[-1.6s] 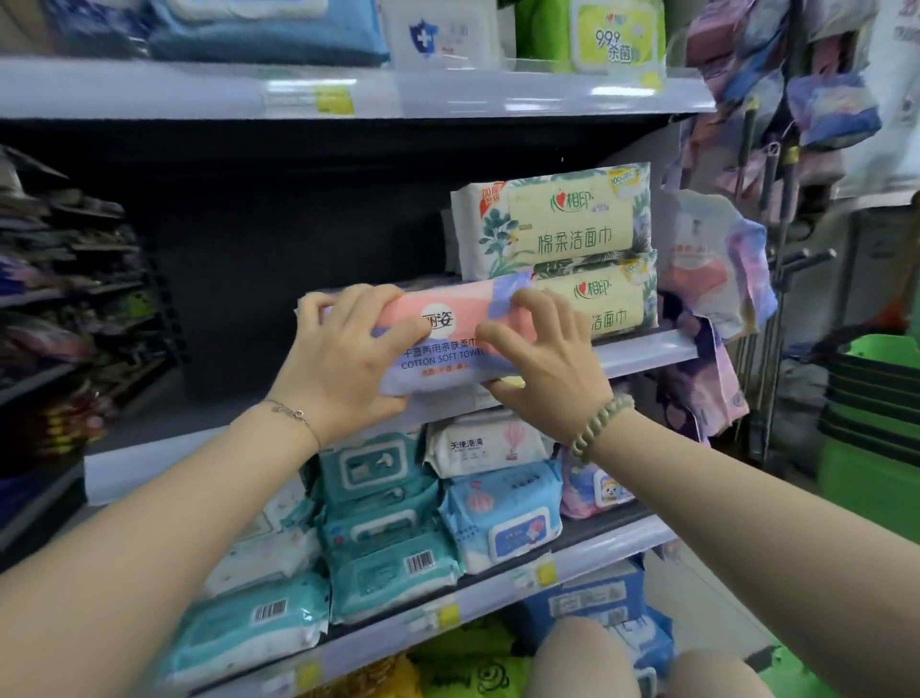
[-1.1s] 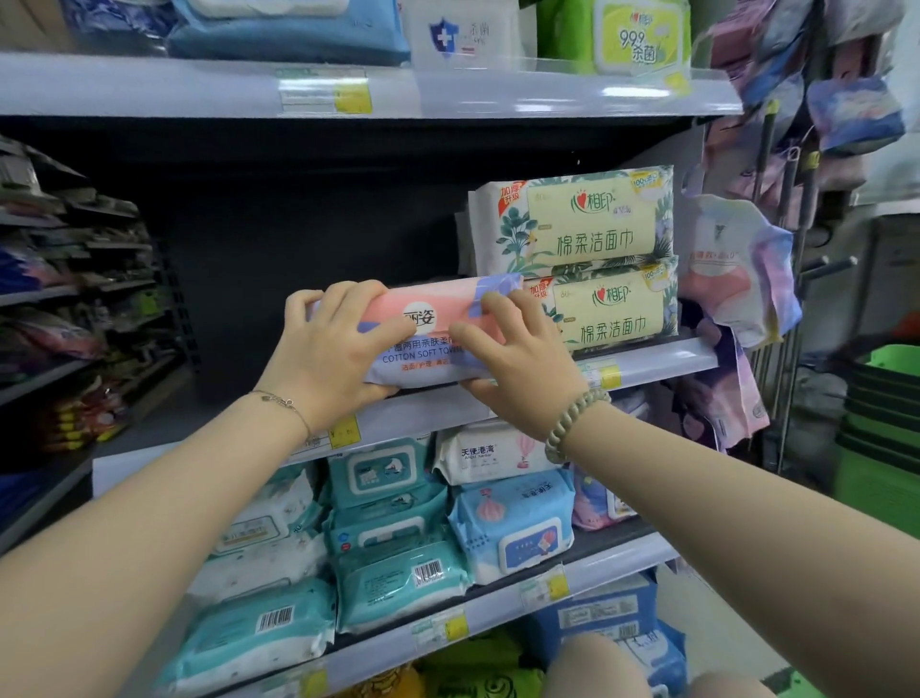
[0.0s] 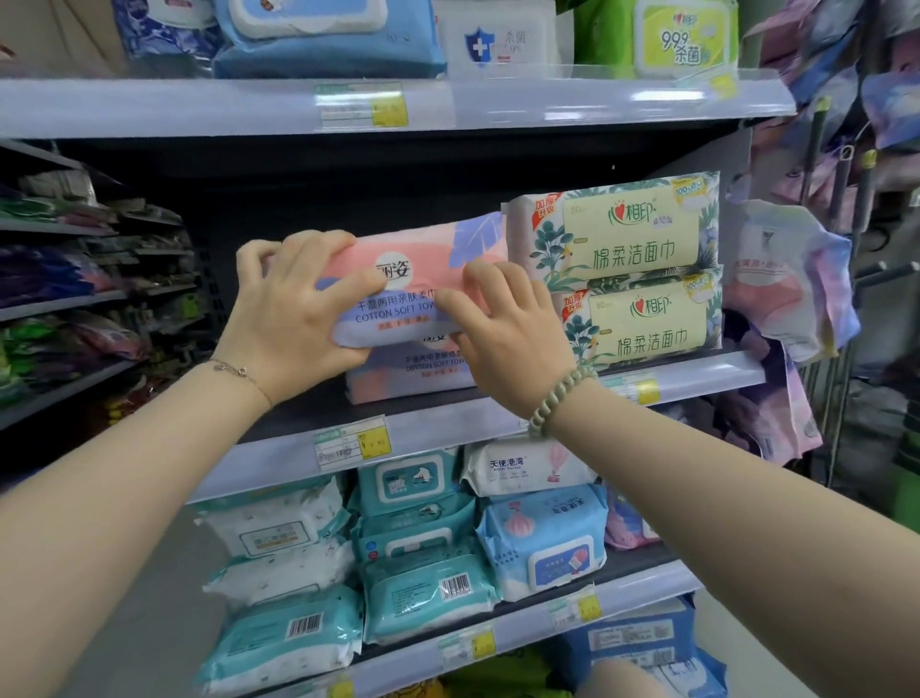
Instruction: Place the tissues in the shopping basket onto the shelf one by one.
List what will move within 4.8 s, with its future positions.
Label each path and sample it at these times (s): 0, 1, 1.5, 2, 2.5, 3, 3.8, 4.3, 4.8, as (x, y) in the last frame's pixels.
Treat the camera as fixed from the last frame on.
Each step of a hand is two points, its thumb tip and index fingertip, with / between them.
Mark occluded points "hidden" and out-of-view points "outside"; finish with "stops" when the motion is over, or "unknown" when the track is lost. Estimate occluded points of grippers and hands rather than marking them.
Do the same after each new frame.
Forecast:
pink and blue cotton towel pack: (395, 284) (405, 265) (394, 267) stops
left hand: (365, 334)/(369, 283) (427, 325)/(421, 296) (571, 401)/(576, 383) (767, 522)/(767, 497) (906, 675)/outside outside outside outside outside
right hand: (475, 330)/(450, 296) (512, 385)/(509, 352) (633, 412)/(632, 381) (822, 505)/(824, 483) outside outside outside outside outside

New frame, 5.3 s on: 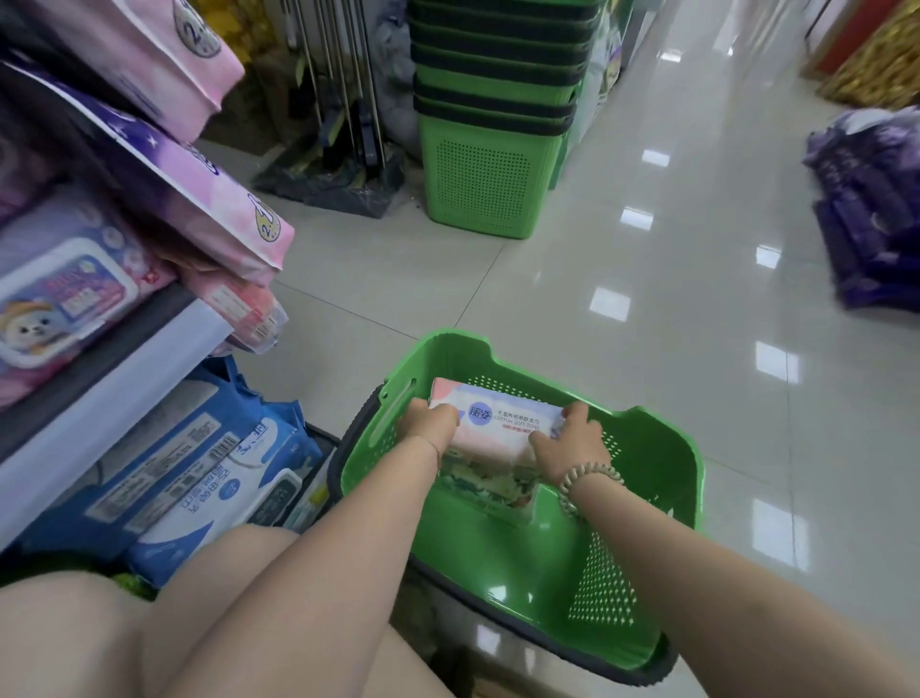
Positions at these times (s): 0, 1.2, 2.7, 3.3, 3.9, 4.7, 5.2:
pink and blue cotton towel pack: (496, 422) (397, 245) hidden hidden hidden hidden hidden
left hand: (454, 419)/(444, 414) (253, 194)/(255, 251) unknown
right hand: (527, 433)/(556, 414) (468, 269)/(555, 181) unknown

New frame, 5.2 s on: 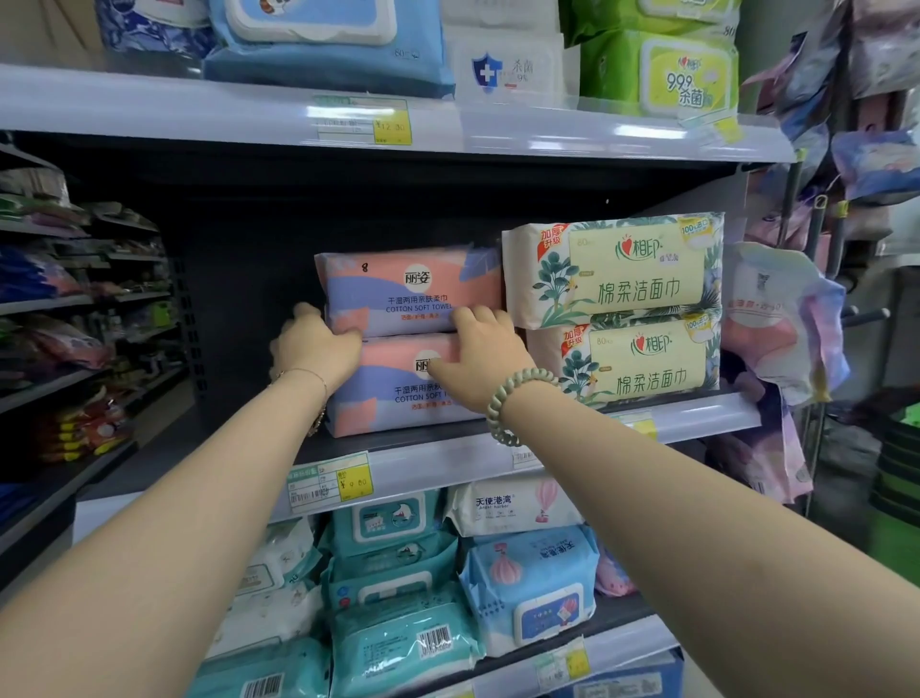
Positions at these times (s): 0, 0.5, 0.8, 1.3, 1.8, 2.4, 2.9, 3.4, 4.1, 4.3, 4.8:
left hand: (353, 327)/(324, 319) (460, 355)/(451, 338) (585, 410)/(572, 397) (783, 511)/(776, 487) outside outside outside outside outside outside outside
right hand: (430, 357)/(452, 323) (505, 374)/(513, 350) (609, 417)/(622, 394) (816, 514)/(825, 495) outside outside outside outside outside outside outside

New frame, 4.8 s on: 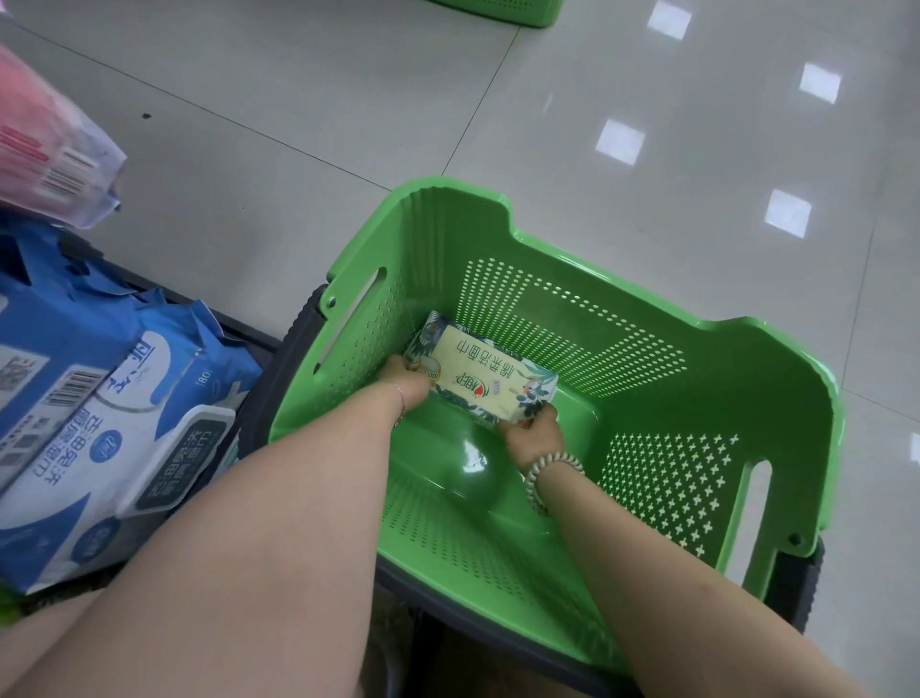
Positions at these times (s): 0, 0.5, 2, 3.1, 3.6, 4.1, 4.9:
cream floral face towel pack: (482, 374) (486, 385) (506, 358) hidden hidden hidden hidden
left hand: (417, 389)/(412, 365) (420, 397)/(408, 387) (403, 201)/(362, 135) unknown
right hand: (500, 426)/(531, 411) (492, 418)/(542, 393) (535, 396)/(609, 369) unknown

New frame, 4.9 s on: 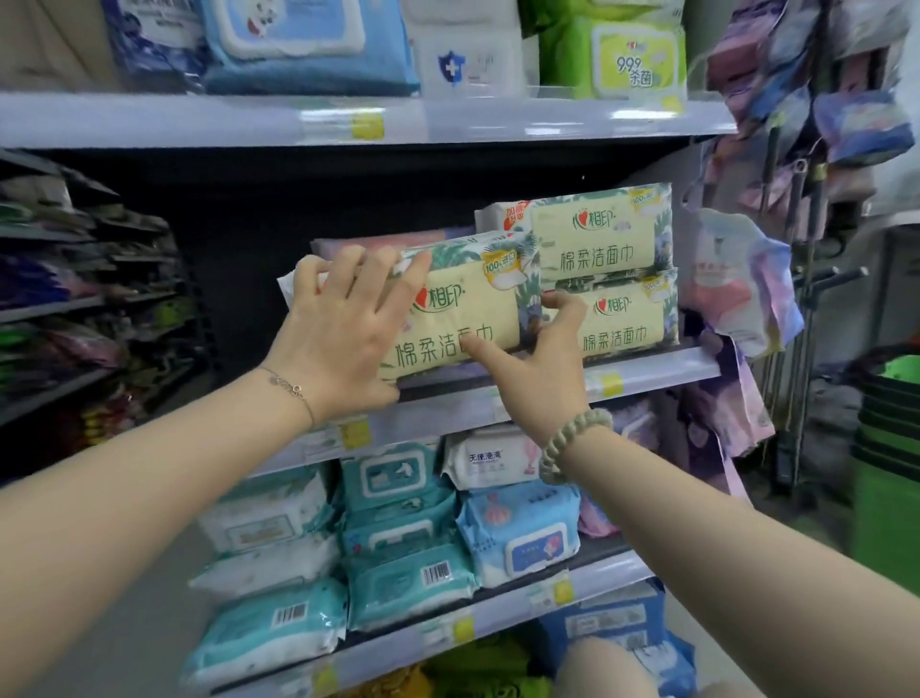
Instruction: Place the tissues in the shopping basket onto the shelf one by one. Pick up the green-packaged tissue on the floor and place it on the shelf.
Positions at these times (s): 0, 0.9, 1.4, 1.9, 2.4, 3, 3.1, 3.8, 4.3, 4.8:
cream floral face towel pack: (424, 307) (404, 260) (409, 260) (404, 267) (402, 268) (412, 268) (414, 268) (417, 270) (417, 270) hidden
left hand: (382, 385)/(404, 256) (397, 325)/(413, 243) (402, 310)/(416, 238) (394, 258)/(306, 226) (383, 267)/(323, 266) (357, 279)/(312, 288) (352, 287)/(309, 289) (333, 496)/(324, 474) (308, 642)/(295, 597) outside
right hand: (464, 335)/(534, 296) (435, 332)/(452, 279) (434, 335)/(448, 282) (453, 346)/(481, 276) (499, 325)/(506, 274) (458, 348)/(455, 301) (452, 351)/(451, 305) (391, 463)/(389, 432) (336, 639)/(323, 600) outside

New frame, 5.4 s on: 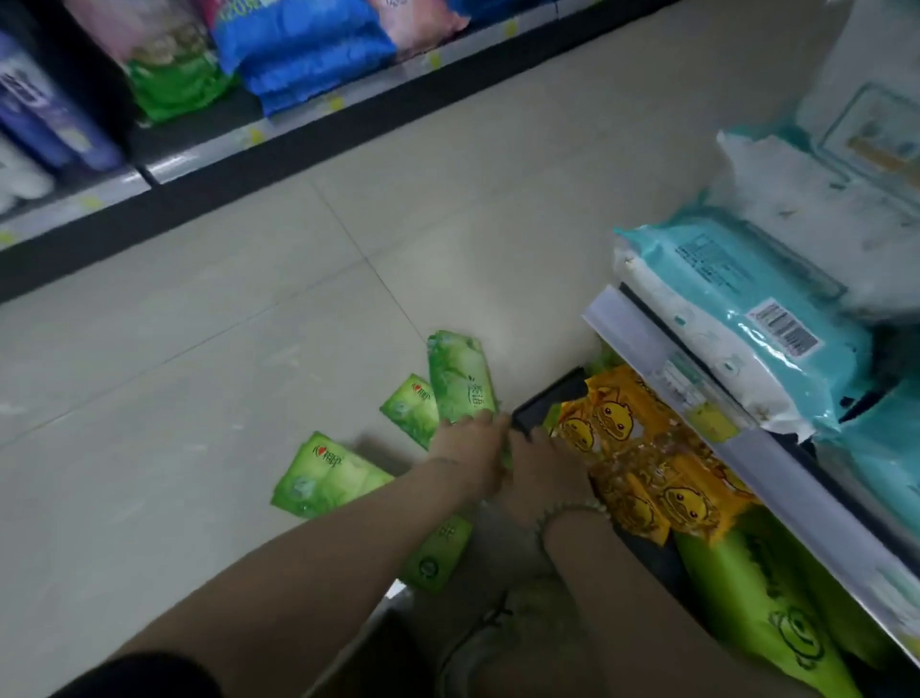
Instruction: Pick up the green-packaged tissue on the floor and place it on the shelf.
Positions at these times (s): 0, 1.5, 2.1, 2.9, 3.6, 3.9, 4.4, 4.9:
long green tissue pack: (359, 494) (351, 515) (347, 464) (265, 330) hidden hidden hidden hidden
left hand: (499, 461)/(502, 419) (307, 516)/(295, 479) (314, 449)/(280, 440) (193, 307)/(162, 315) outside unknown
right hand: (498, 466)/(504, 429) (405, 547)/(442, 508) (414, 482)/(452, 440) (423, 344)/(482, 269) unknown

